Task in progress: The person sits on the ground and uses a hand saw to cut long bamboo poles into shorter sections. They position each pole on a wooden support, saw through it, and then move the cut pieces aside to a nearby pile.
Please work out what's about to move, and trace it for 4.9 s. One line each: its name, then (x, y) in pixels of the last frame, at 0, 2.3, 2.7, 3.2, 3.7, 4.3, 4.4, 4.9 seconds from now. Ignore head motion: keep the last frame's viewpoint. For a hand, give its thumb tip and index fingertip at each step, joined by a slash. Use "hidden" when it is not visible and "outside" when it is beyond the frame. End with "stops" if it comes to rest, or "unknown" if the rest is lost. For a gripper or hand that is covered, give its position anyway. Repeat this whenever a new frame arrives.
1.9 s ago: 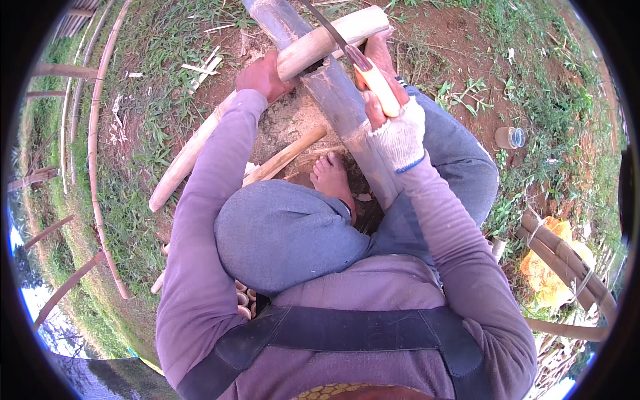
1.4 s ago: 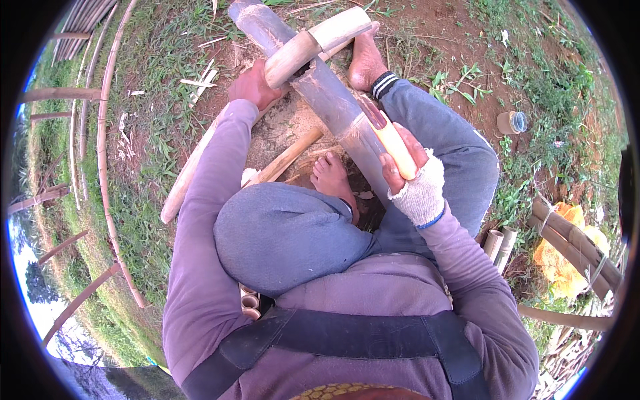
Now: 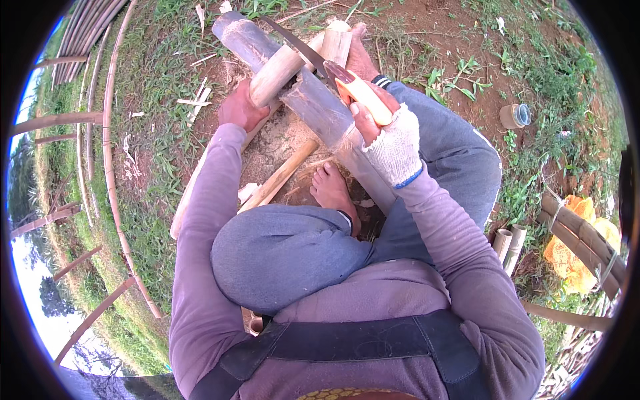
hand saw with orange handle: (328, 68) (410, 50) stops
medium-length pale bamboo section: (245, 138) (506, 50) (547, 256) (497, 297) (498, 284) (495, 296) (495, 297) (492, 306)
short bamboo offcut: (336, 43) (336, 43) (336, 43) (336, 43) (336, 43) (330, 64) (331, 63) (401, 110)

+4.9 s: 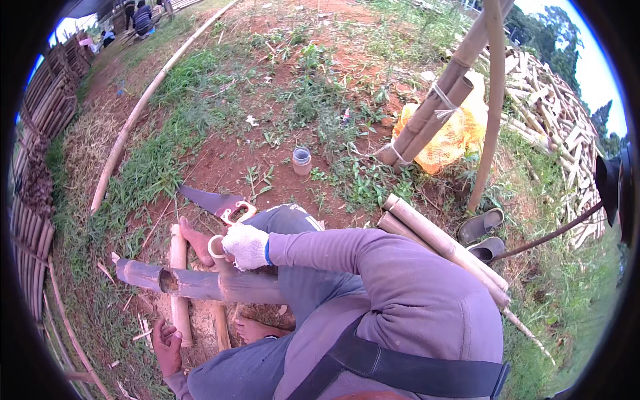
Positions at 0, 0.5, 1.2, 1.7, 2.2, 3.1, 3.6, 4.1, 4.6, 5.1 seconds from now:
hand saw with orange handle: (217, 204) (217, 204) (217, 204) (217, 204) (219, 205) (147, 216) (98, 225) (144, 196) (115, 239) (176, 203)
long pale bamboo pole: (150, 92) (150, 92) (150, 92) (150, 92) (150, 92) (150, 92) (150, 92) (150, 92) (150, 92) (145, 145)
left hand: (179, 333)/(161, 318) (170, 284)/(154, 256) (205, 315)/(185, 290) (211, 313)/(195, 287) (193, 340)/(180, 332) (201, 370)/(186, 376) (213, 371)/(192, 377) (214, 372)/(191, 377) unknown
right hand: (234, 260)/(233, 253) (591, 138)/(588, 125) (264, 256)/(256, 236) (254, 239)/(257, 229) (250, 235)/(251, 224) (161, 227)/(157, 218) (104, 222)/(100, 219) (170, 193)/(153, 195) (146, 221)/(133, 221) (217, 193)/(198, 191)

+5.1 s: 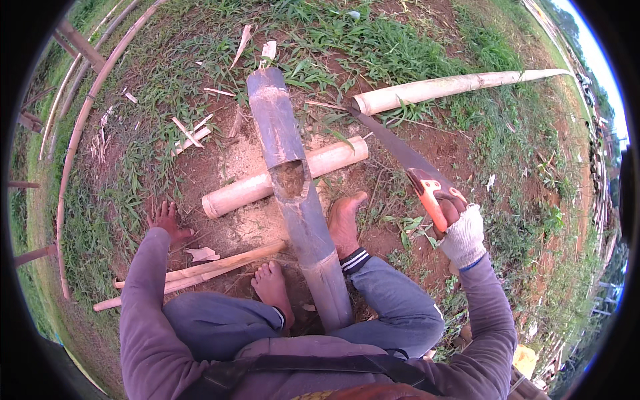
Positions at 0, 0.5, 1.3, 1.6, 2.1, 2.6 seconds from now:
hand saw with orange handle: (412, 165) (455, 199) (443, 222) (444, 224) (438, 236) (438, 236)
long pale bamboo pole: (470, 82) (512, 145) (543, 156) (547, 152) (417, 250) (365, 236)
left hand: (191, 235)/(171, 202) (252, 132)/(250, 124) (418, 214)/(411, 197) (331, 224)/(326, 182) (196, 299)/(184, 267) (128, 312)/(107, 286)
right hand: (437, 224)/(437, 201) (431, 268)/(438, 268) (392, 251)/(405, 247) (395, 246)/(402, 243) (408, 204)/(406, 202) (326, 187)/(321, 174)

